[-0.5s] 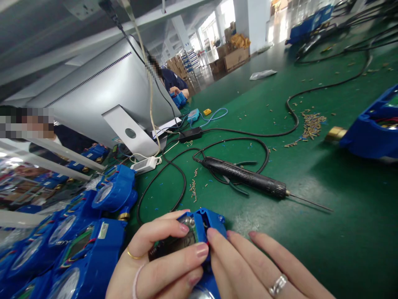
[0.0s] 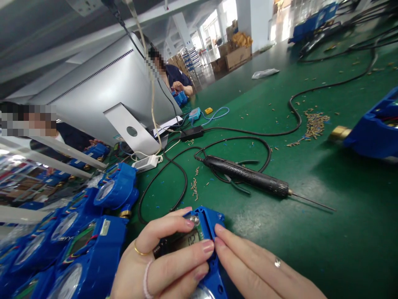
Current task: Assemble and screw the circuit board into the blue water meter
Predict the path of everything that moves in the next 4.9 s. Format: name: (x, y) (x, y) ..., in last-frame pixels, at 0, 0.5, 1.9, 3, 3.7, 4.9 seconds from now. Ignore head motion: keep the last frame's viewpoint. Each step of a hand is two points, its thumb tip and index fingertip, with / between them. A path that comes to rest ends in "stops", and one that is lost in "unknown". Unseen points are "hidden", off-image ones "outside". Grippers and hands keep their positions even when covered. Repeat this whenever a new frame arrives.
blue water meter with LCD circuit board: (196, 264) (200, 269) outside outside (187, 297) outside
left hand: (188, 248)/(209, 250) (203, 265)/(218, 251) (176, 282)/(173, 230) (129, 289)/(135, 296) (155, 285)/(149, 293) (154, 265)/(143, 280)

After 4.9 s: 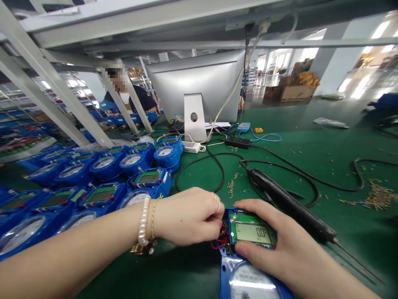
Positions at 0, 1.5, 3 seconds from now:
left hand: (217, 225)/(211, 229) (223, 230)/(219, 244) (249, 245)/(242, 209)
right hand: (241, 240)/(234, 210) (240, 239)/(235, 208) (291, 218)/(264, 193)

